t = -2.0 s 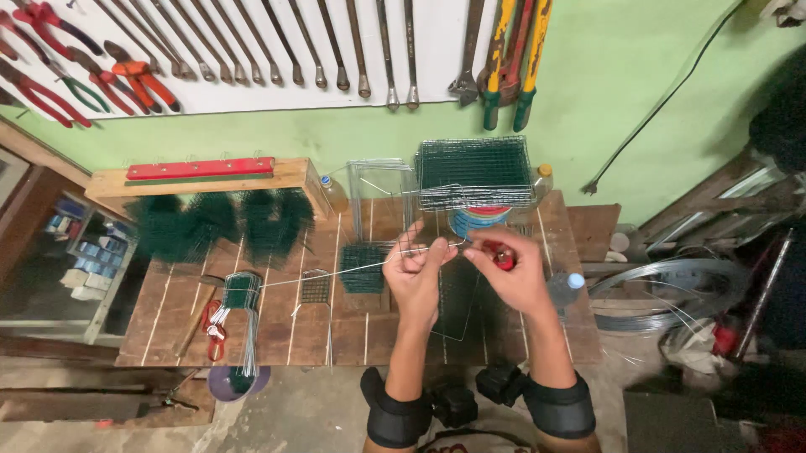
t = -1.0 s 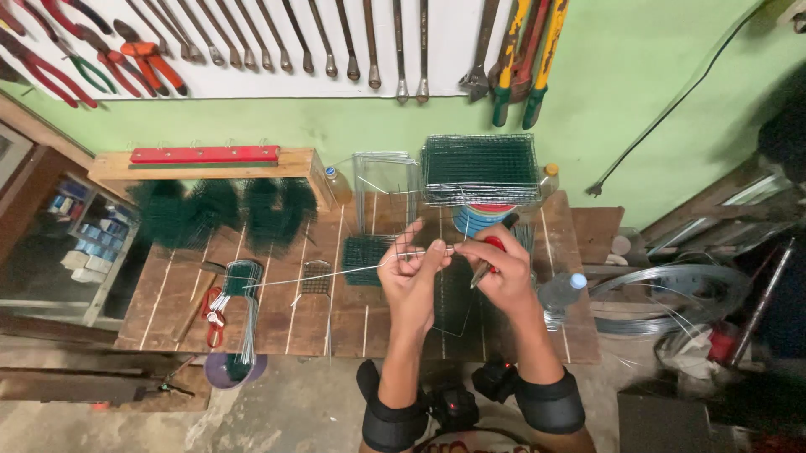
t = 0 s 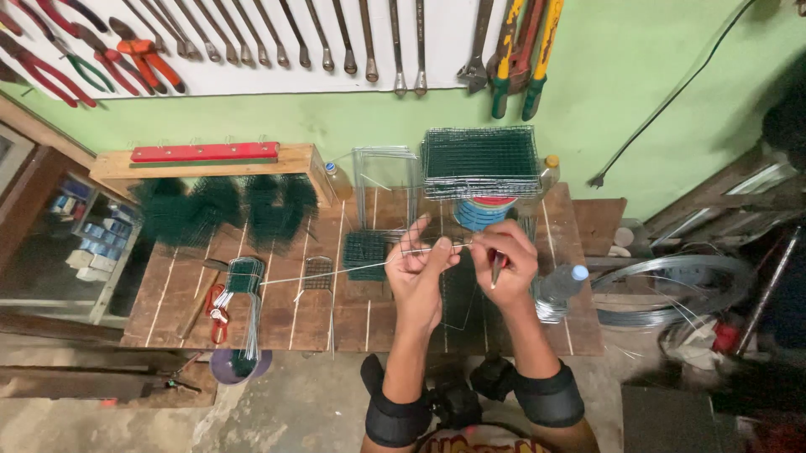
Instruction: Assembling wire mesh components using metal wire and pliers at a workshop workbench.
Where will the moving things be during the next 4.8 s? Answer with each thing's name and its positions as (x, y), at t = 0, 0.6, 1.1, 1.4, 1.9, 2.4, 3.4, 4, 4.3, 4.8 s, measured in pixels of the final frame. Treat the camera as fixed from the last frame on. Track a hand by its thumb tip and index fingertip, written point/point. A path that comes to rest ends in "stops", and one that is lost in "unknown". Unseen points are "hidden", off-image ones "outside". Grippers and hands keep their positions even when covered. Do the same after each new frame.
small wire mesh panel on bent wire frame: (437, 232) (421, 238) (420, 234) (418, 228) (384, 217) (365, 217) (372, 230) (360, 213) (364, 215) (367, 233)
red-handled pliers: (499, 262) (487, 255) (484, 253) (477, 248) (428, 240) (423, 234) (438, 214) (419, 236) (400, 247) (400, 268)
left hand: (445, 243)/(427, 217) (442, 246)/(425, 224) (442, 247)/(425, 226) (431, 243)/(417, 224) (394, 233)/(381, 215) (380, 235)/(371, 216) (387, 234)/(385, 214) (373, 236)/(367, 216) (378, 239)/(369, 225) (384, 243)/(377, 236)
right hand: (473, 240)/(480, 234) (461, 251)/(463, 250) (461, 249)/(462, 247) (457, 249)/(455, 239) (418, 241)/(417, 233) (404, 241)/(413, 227) (409, 244)/(435, 230) (405, 237)/(419, 217) (394, 248)/(394, 245) (410, 249)/(396, 272)

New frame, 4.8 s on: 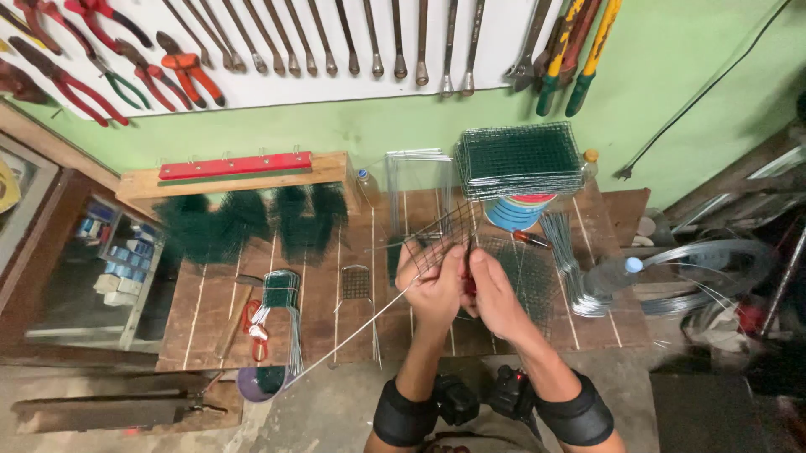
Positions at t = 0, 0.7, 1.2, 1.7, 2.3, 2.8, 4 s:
small wire mesh panel on bent wire frame: (438, 237) (438, 239) (440, 242) (439, 241) (424, 221) (423, 216) (450, 230)
red-handled pliers: (469, 271) (468, 271) (467, 275) (468, 273) (456, 258) (491, 251) (505, 235)
left hand: (457, 246)/(450, 239) (455, 246)/(447, 243) (456, 246)/(450, 245) (456, 244)/(455, 249) (443, 244)/(429, 239) (443, 240)/(426, 225) (434, 233)/(425, 206)
right hand: (480, 251)/(463, 275) (478, 249)/(463, 275) (476, 248)/(463, 278) (477, 246)/(467, 276) (463, 249)/(463, 279) (465, 246)/(460, 239) (487, 246)/(473, 229)

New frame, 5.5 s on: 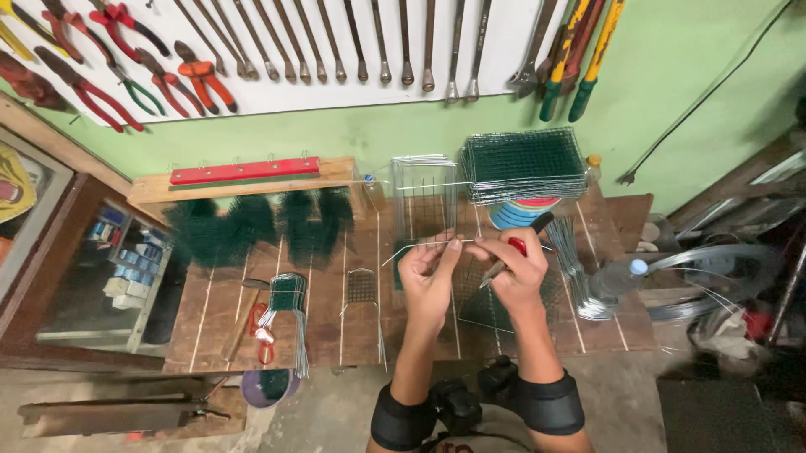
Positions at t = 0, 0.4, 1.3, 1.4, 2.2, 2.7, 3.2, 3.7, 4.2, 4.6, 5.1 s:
small wire mesh panel on bent wire frame: (435, 218) (439, 221) (423, 223) (423, 223) (427, 229) (428, 231) (430, 252) (426, 224) (437, 222) (431, 228) (428, 252)
red-handled pliers: (513, 248) (509, 255) (484, 248) (470, 257) (462, 253) (464, 249) (464, 276) (485, 240) (487, 234) (478, 246) (469, 255)
left hand: (453, 245)/(452, 237) (465, 248)/(463, 240) (444, 241)/(443, 237) (442, 240)/(437, 242) (448, 242)/(446, 240) (450, 244)/(447, 247) (449, 247)/(448, 244) (447, 247)/(442, 242) (457, 248)/(455, 241) stops
right hand: (473, 251)/(483, 239) (478, 245)/(483, 241) (467, 239)/(465, 247) (468, 247)/(457, 249) (462, 249)/(452, 265) (464, 250)/(451, 261) (466, 250)/(465, 277) (466, 256)/(470, 236) (470, 248)/(478, 233) (468, 250)/(478, 249) (468, 258)/(474, 268)

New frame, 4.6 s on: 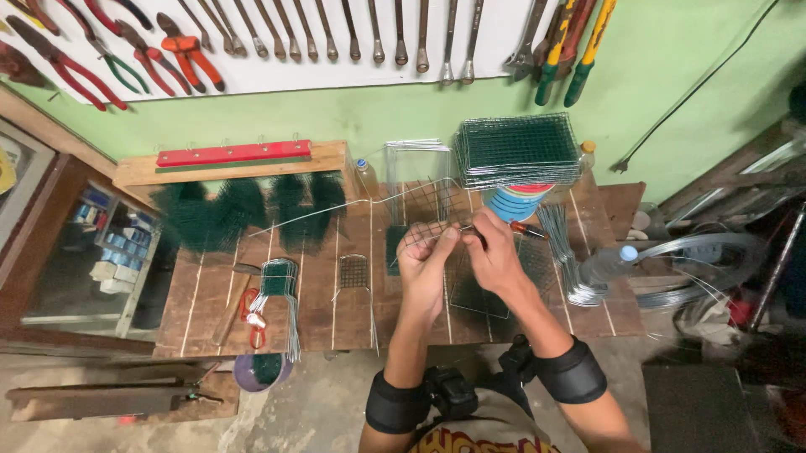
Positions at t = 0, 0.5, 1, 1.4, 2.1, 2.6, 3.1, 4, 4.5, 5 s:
small wire mesh panel on bent wire frame: (426, 211) (422, 236) (420, 207) (441, 215) (446, 219) (447, 212) (446, 208) (472, 207) (484, 207) (499, 205)
red-handled pliers: (474, 230) (464, 239) (485, 228) (505, 216) (503, 215) (501, 219) (515, 227) (522, 224) (532, 235) (547, 234)
left hand: (451, 232)/(444, 233) (451, 237)/(447, 231) (443, 233)/(440, 226) (454, 240)/(449, 225) (454, 242)/(451, 230) (461, 240)/(450, 226) (461, 235)/(452, 224) (469, 249)/(465, 221) (489, 243)/(482, 221) (500, 235)/(495, 227)
right hand: (463, 234)/(473, 233) (463, 242)/(469, 252) (462, 244)/(474, 220) (475, 253)/(492, 227) (473, 251)/(498, 229) (469, 243)/(493, 230) (491, 228)/(489, 223) (506, 217)/(501, 232) (508, 226)/(511, 235) (521, 226)/(524, 234)

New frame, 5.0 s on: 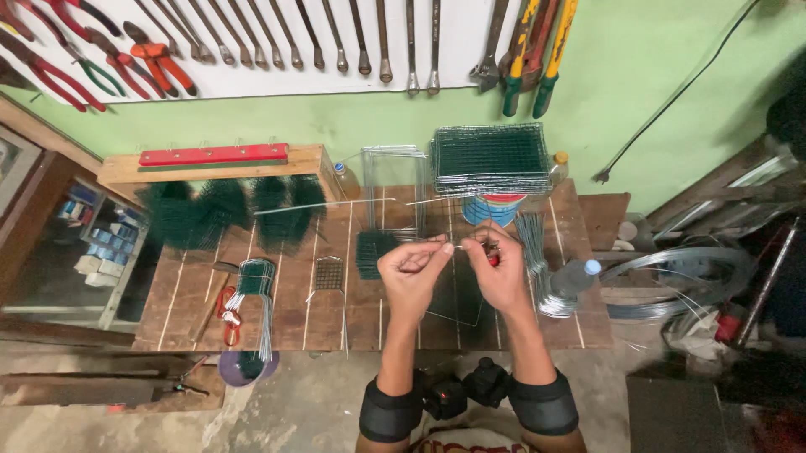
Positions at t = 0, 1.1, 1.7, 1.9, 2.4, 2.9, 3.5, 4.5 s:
small wire mesh panel on bent wire frame: (446, 221) (438, 219) (456, 226) (455, 225) (457, 226) (463, 249) (462, 224) (467, 233)
red-handled pliers: (491, 252) (484, 252) (476, 253) (479, 252) (480, 252) (477, 262) (494, 245) (496, 248)
left hand: (445, 251)/(441, 243) (445, 245)/(444, 226) (464, 249)/(462, 231) (464, 248)/(461, 231) (468, 250)/(466, 234) (468, 251)/(476, 241) (457, 254)/(459, 230) (470, 254)/(470, 238)
right hand: (466, 243)/(470, 250) (484, 256)/(470, 259) (481, 260)/(479, 249) (482, 258)/(478, 259) (482, 257)/(479, 268) (480, 253)/(479, 277) (477, 258)/(482, 237) (481, 253)/(473, 241)

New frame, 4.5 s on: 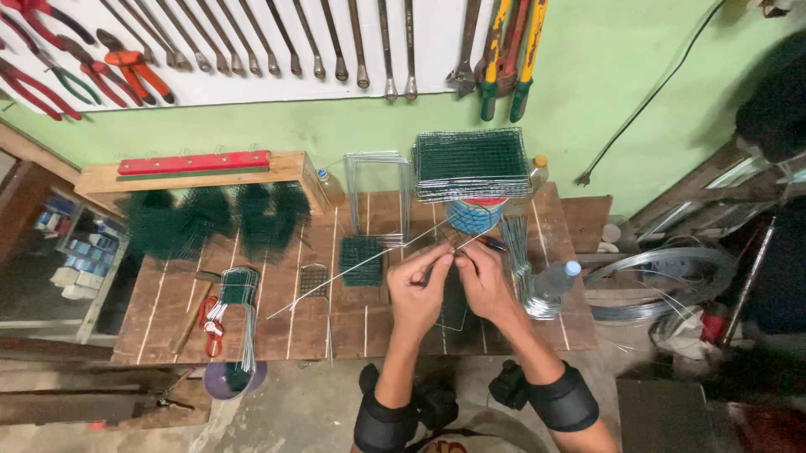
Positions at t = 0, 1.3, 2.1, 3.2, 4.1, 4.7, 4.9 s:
small wire mesh panel on bent wire frame: (443, 237) (445, 234) (443, 229) (382, 212) (350, 211) (345, 204) (342, 202)
red-handled pliers: (472, 250) (480, 246) (472, 264) (475, 217) (404, 251) (391, 252) (390, 250)
left hand: (447, 257)/(447, 242) (449, 268)/(450, 246) (444, 256)/(440, 234) (379, 229)/(361, 208) (352, 249)/(337, 216) (346, 241)/(327, 207) (339, 234)/(322, 209)
right hand: (457, 255)/(451, 244) (459, 273)/(470, 261) (448, 265)/(461, 240) (451, 209)/(449, 190) (394, 232)/(385, 229) (388, 233)/(379, 227) (384, 231)/(375, 224)

